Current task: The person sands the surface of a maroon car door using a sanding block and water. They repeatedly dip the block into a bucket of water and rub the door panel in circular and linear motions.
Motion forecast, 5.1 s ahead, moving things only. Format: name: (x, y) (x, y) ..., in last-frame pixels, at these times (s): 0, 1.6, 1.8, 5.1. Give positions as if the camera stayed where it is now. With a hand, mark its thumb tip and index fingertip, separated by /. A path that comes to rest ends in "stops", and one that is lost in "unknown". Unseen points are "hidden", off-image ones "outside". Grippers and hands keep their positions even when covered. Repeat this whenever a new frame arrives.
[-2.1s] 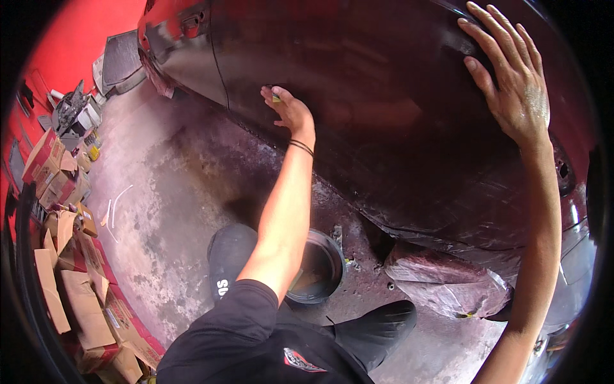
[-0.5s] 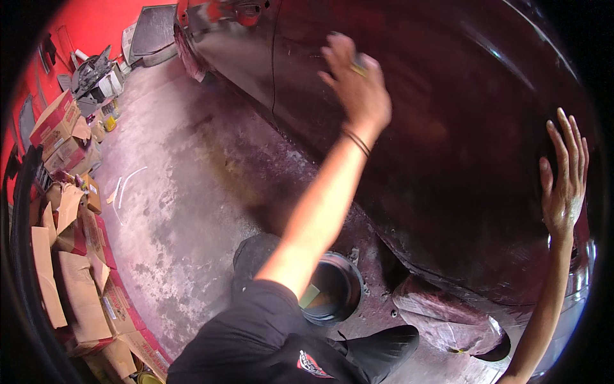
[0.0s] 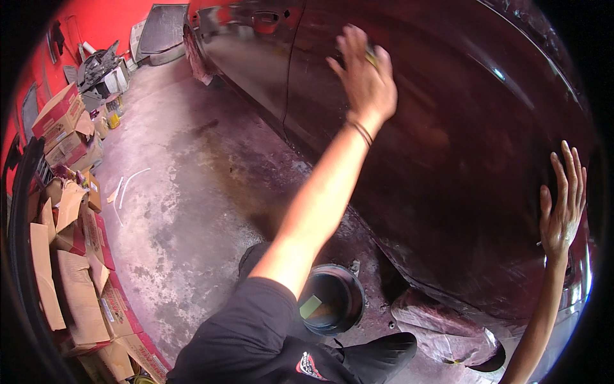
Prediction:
sanding block wrapped in dark sandpaper: (369, 54) (409, 108) (329, 54) (299, 109)
left hand: (374, 45)/(347, 27) (424, 114)/(398, 79) (343, 48)/(319, 36) (304, 103)/(290, 101)

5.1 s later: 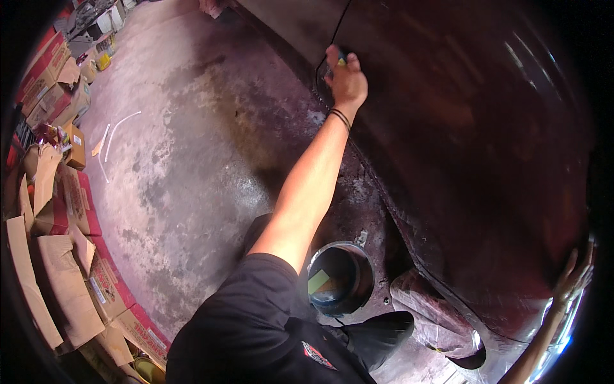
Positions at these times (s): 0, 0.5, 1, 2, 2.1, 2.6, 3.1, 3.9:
sanding block wrapped in dark sandpaper: (341, 59) (300, 54) (372, 75) (551, 217) (550, 169) (537, 102) (541, 85) (514, 214)
left hand: (350, 54)/(330, 47) (308, 51)/(305, 54) (330, 285)/(331, 274) (542, 240)/(566, 212) (549, 188)/(567, 152) (541, 125)/(546, 82) (545, 107)/(553, 66) (509, 224)/(520, 187)

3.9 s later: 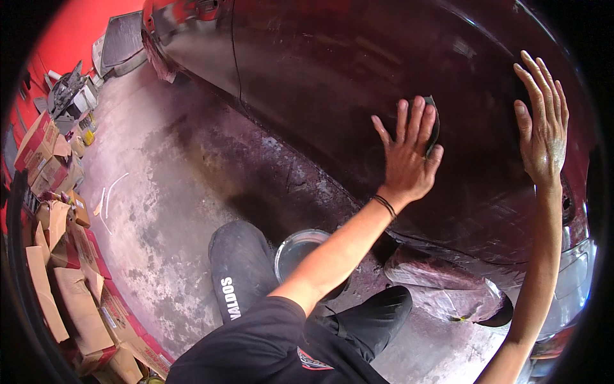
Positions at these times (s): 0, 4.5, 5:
sanding block wrapped in dark sandpaper: (429, 125) (342, 125) (328, 214)
left hand: (432, 138)/(417, 97) (353, 127)/(328, 116) (315, 199)/(326, 198)

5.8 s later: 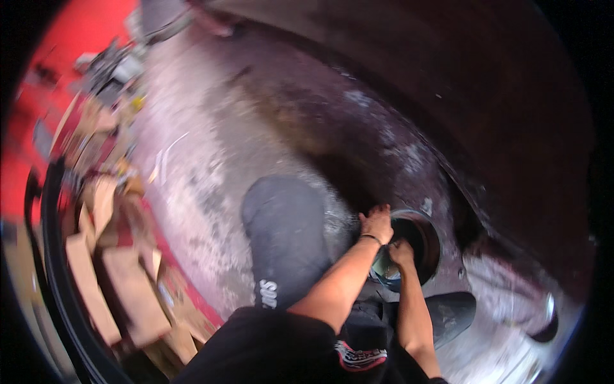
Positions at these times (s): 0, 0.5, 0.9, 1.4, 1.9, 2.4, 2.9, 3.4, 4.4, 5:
sanding block wrapped in dark sandpaper: hidden hidden hidden hidden hidden hidden hidden hidden (321, 185) outside
dark plastic water bucket: (406, 250) (399, 254) (371, 224) (348, 205) (303, 172) (307, 176) (305, 176) (303, 175) (300, 157) (300, 157)
left hand: (385, 220)/(384, 202) (375, 226)/(380, 212) (351, 198)/(361, 184) (327, 174)/(337, 163) (283, 145)/(292, 128) (319, 147)/(317, 141) (316, 146)/(313, 142) (314, 147)/(311, 142) (321, 132)/(334, 129) unknown
right hand: (389, 242)/(395, 242) (380, 246)/(387, 243) (364, 218)/(370, 217) (332, 196)/(338, 192) (297, 173)/(297, 174) (288, 180)/(291, 179) (287, 182)/(290, 180) (287, 177)/(294, 177) (336, 178)/(336, 183) outside

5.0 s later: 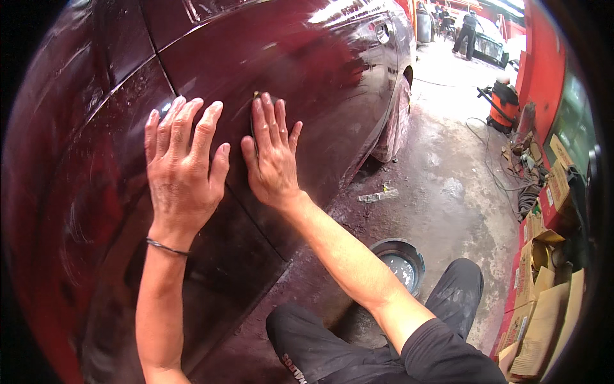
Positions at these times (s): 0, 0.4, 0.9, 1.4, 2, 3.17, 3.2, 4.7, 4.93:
sanding block wrapped in dark sandpaper: (261, 115) (293, 72) (284, 69) (286, 74) (292, 73) (357, 85) (354, 89) (328, 165) (374, 128)
left hand: (215, 143)/(217, 104) (215, 128)/(222, 83) (218, 123)/(223, 66) (215, 125)/(222, 71) unknown
right hand: (250, 132)/(265, 96) (285, 78)/(300, 56) (275, 82)/(289, 54) (284, 85)/(294, 57) (289, 92)/(291, 64) (349, 90)/(359, 80) (341, 99)/(352, 88) (323, 169)/(336, 153) (362, 125)/(366, 119)

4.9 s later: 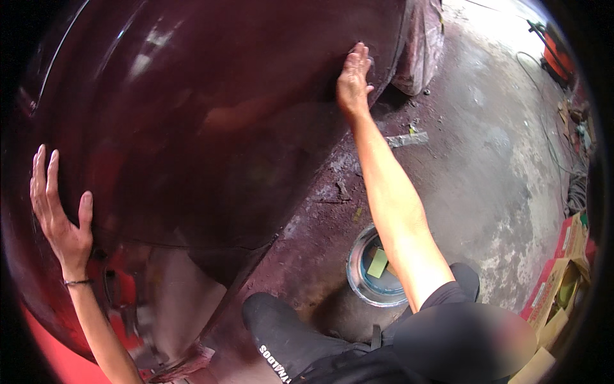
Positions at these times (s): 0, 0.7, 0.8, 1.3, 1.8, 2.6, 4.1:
sanding block wrapped in dark sandpaper: (365, 63) (176, 180) (175, 157) (118, 122) (119, 182) (109, 188) (100, 197)
left hand: (77, 190)/(54, 153) (84, 176)/(61, 143) (74, 174)/(58, 144) (52, 208)/(38, 182) (57, 218)/(34, 198) (61, 228)/(33, 208) (57, 227)/(30, 209)
right hand: (342, 63)/(354, 51) (186, 191)/(175, 155) (181, 184)/(162, 149) (133, 153)/(113, 110) (146, 211)/(117, 177) (135, 205)/(100, 182) (124, 224)/(97, 188)

